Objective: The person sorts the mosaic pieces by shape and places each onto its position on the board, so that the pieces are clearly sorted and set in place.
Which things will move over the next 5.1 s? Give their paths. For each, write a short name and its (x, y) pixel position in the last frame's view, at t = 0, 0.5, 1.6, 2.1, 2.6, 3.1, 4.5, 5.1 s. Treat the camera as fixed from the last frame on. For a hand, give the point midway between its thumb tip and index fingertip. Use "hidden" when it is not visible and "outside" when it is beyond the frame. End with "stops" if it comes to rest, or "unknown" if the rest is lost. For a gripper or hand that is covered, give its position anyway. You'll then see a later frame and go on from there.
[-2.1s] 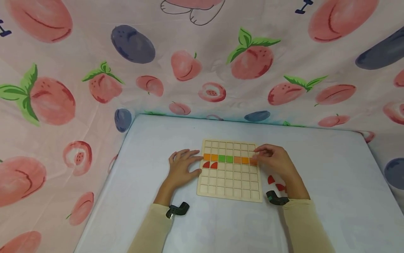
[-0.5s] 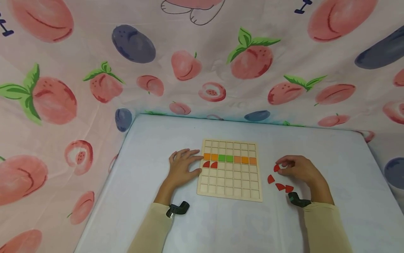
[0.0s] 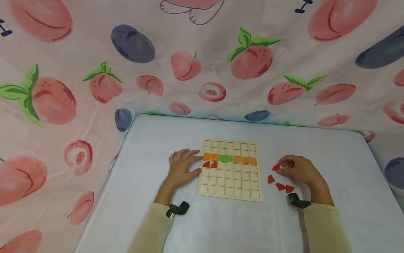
red quarter-circle mosaic piece: (276, 168) (276, 169) (258, 164) (238, 163) (227, 162) (222, 163) stops
right hand: (277, 169) (277, 171) (260, 165) (240, 164) (229, 164) (224, 165) stops

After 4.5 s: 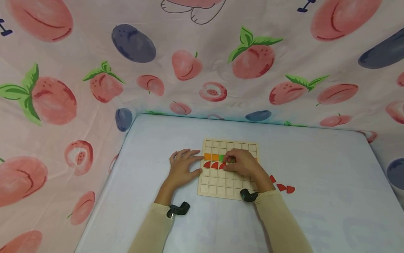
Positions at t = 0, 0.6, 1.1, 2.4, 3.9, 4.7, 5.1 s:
red quarter-circle mosaic piece: (273, 179) (273, 179) hidden (272, 180) (268, 172) (254, 168) (246, 167)
right hand: (225, 165) (226, 165) (234, 163) (272, 175) (270, 171) (255, 165) (247, 165)

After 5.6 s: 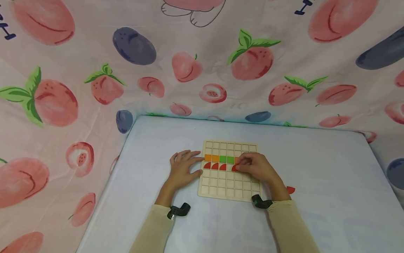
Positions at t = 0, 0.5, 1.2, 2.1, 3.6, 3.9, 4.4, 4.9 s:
right hand: (237, 166) (235, 164) (233, 166) (234, 167) (236, 168) (241, 168) (259, 168) (275, 176)

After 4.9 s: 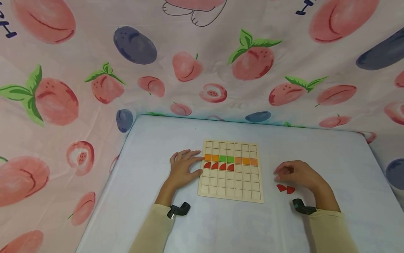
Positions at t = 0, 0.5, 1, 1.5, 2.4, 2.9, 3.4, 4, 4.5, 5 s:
red quarter-circle mosaic piece: (281, 188) (281, 187) (278, 179) (278, 178) (279, 180) (279, 181) (277, 180) (263, 171) (247, 167) (239, 166)
right hand: (275, 176) (279, 182) (278, 179) (278, 179) (279, 181) (279, 182) (275, 181) (262, 169) (248, 164) (241, 165)

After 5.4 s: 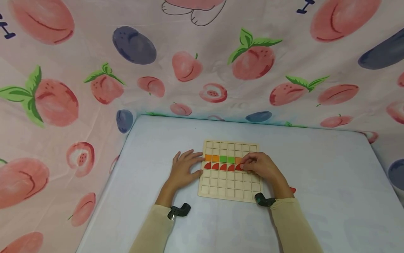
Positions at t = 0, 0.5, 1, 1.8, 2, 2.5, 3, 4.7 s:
red quarter-circle mosaic piece: (294, 190) (294, 190) (294, 190) (294, 190) (294, 190) (294, 190) hidden (284, 176)
right hand: (241, 165) (241, 167) (242, 167) (242, 169) (242, 169) (242, 169) (248, 169) (286, 173)

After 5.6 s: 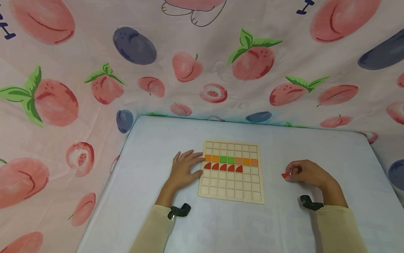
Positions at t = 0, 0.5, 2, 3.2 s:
red quarter-circle mosaic piece: (285, 176) (281, 172) (249, 167) hidden
right hand: (287, 177) (279, 171) (251, 166) unknown

